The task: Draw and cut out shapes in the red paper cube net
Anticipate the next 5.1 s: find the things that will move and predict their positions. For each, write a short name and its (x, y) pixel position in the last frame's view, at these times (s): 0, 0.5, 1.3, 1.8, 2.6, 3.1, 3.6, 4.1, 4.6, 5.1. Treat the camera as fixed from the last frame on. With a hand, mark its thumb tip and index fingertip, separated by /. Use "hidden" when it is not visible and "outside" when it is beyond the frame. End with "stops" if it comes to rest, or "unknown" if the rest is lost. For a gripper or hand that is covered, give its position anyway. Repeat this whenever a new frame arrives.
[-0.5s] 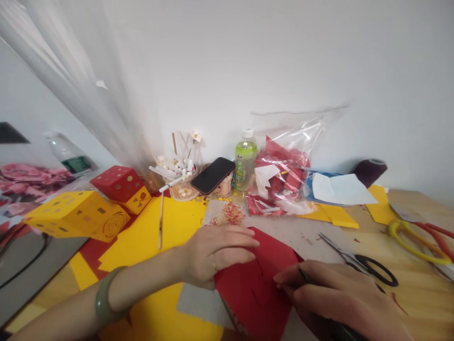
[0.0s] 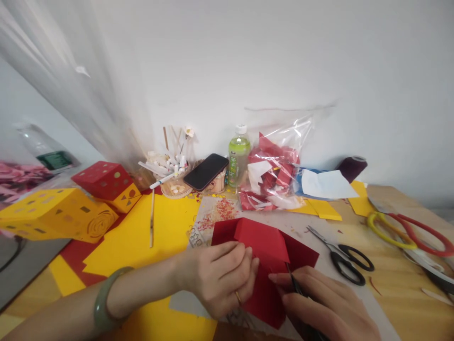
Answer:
red paper cube net: (262, 260) (251, 249) (240, 215) (237, 236) (236, 235) (236, 235) (236, 236) (232, 248) (226, 267) (236, 281)
dark green utility knife: (327, 308) (335, 318) (402, 305) (365, 264) (314, 242) (321, 250) (322, 249) (333, 242) (328, 243) (337, 249)
left hand: (249, 279)/(256, 266) (237, 267)/(248, 250) (239, 245)/(247, 233) (242, 271)/(246, 259) (254, 307)/(248, 259) (253, 307)/(248, 260) (253, 307)/(248, 260) (225, 286)/(239, 276) (197, 282)/(218, 283) (220, 267)/(231, 258)

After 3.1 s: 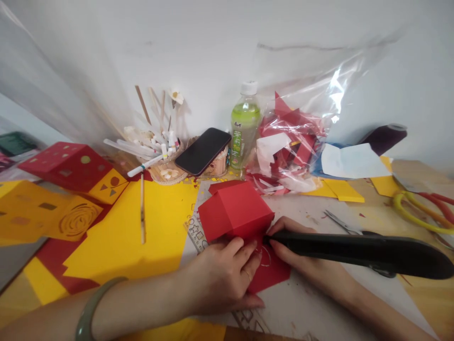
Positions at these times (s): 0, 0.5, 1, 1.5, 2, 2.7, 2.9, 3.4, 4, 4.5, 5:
red paper cube net: (243, 225) (244, 227) (241, 246) (235, 267) (253, 301) (235, 221) (243, 228) (233, 218) (233, 212) stops
dark green utility knife: (362, 249) (364, 249) (381, 239) (373, 241) (387, 249) (427, 250) (403, 252) (363, 244) (335, 248) (327, 249) (321, 247)
left hand: (268, 310)/(259, 255) (268, 310)/(259, 255) (236, 299)/(252, 279) (200, 289)/(226, 286) (230, 287)/(243, 265) (259, 214)/(247, 205) (260, 209)/(264, 203) (261, 269)/(260, 244) (255, 252)/(264, 246) stops
right hand: (271, 238)/(273, 240) (273, 239)/(274, 242) (285, 227)/(287, 232) (286, 231)/(287, 234) (291, 232)/(290, 232) (318, 213)/(318, 212) (292, 231)/(291, 233) (290, 228)/(288, 227) (273, 233)/(271, 237) (270, 235)/(270, 239) (269, 236)/(268, 240)

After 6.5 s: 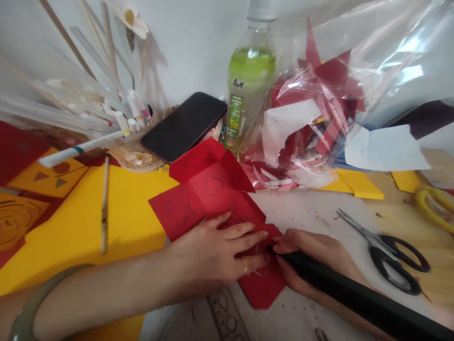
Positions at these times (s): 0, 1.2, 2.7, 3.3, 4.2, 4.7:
red paper cube net: (222, 208) (217, 210) (216, 210) (214, 202) (222, 206) (224, 205)
dark green utility knife: (358, 297) (384, 286) (363, 285) (402, 266) (393, 332) (359, 297)
left hand: (246, 266)/(266, 257) (257, 263)/(266, 249) (256, 264)/(267, 248) (254, 237)/(255, 236) (258, 235)/(260, 239) (262, 234)/(261, 238)
right hand: (282, 253)/(280, 261) (283, 243)/(283, 247) (284, 248)/(285, 252) (292, 230)/(292, 232) (316, 220)/(301, 206) (336, 221)/(322, 209)

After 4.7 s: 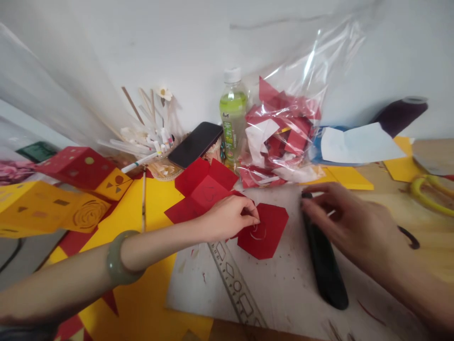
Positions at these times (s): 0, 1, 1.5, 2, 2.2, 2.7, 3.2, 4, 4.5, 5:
red paper cube net: (226, 199) (226, 201) (228, 200) (227, 199) (228, 199) (228, 204) (228, 205) (233, 232) (241, 232) (238, 232)
dark green utility knife: (323, 254) (313, 216) stops
left hand: (257, 221)/(256, 223) (258, 220)/(259, 217) (261, 221)/(263, 216) (257, 215)/(255, 216) (252, 214)/(249, 215) (268, 229)/(253, 224) (261, 227)/(250, 225) (263, 239)/(257, 241) (274, 236)/(269, 235) (271, 239)/(271, 235)
right hand: (306, 201)/(302, 196) (265, 222)/(263, 202) (266, 226)/(266, 200) (266, 221)/(265, 205) (266, 219)/(265, 215) (267, 219)/(261, 210) (265, 219)/(258, 214) (269, 231)/(255, 228) (289, 230)/(264, 216) (288, 219)/(273, 232)

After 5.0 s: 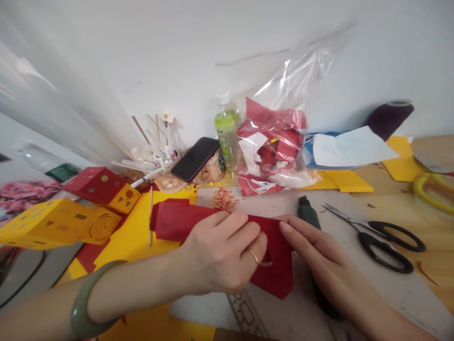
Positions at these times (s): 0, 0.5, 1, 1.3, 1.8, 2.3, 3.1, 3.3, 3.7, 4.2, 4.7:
red paper cube net: (231, 237) (230, 248) (225, 247) (221, 246) (229, 217) (232, 211) (216, 224) (208, 222) (207, 183) (252, 204) (233, 184)
left hand: (260, 242)/(262, 239) (265, 235)/(264, 241) (264, 238)/(262, 241) (263, 241)/(259, 246) (254, 229)/(249, 239) (236, 219)/(240, 228) (226, 249)/(226, 227) (223, 263)/(223, 247) (235, 242)/(231, 225) (244, 203)/(237, 205) (238, 202)/(248, 216)
right hand: (274, 222)/(264, 236) (272, 223)/(281, 248) (271, 221)/(280, 248) (270, 223)/(275, 244) (268, 228)/(261, 232) (268, 222)/(272, 223) (257, 260)/(250, 238) (251, 279)/(238, 255) (256, 292)/(250, 281) (263, 255)/(265, 253) (268, 254)/(280, 261)

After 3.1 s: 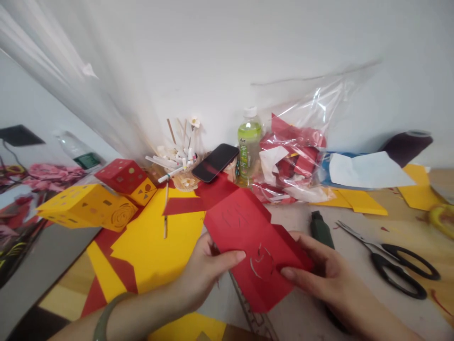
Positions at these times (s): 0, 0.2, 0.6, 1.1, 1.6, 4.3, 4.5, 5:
red paper cube net: (238, 225) (231, 222) (236, 187) (277, 210) (259, 190) (253, 292) (260, 301) (266, 311)
black-handled scissors: (387, 257) (387, 257) (387, 257) (387, 257) (387, 257) (393, 294) (425, 319) (412, 326)
left hand: (249, 248)/(247, 229) (247, 260)/(246, 246) (261, 242)/(254, 227) (275, 208)/(264, 210) (264, 207)/(269, 222) (296, 237)/(290, 218) (305, 243)/(295, 221) (313, 254)/(303, 229)
right hand: (277, 262)/(268, 243) (271, 280)/(256, 257) (277, 290)/(268, 282) (283, 259)/(282, 258) (290, 258)/(297, 267) (386, 318)/(354, 264) (404, 337)/(354, 270) (375, 335)/(357, 298)

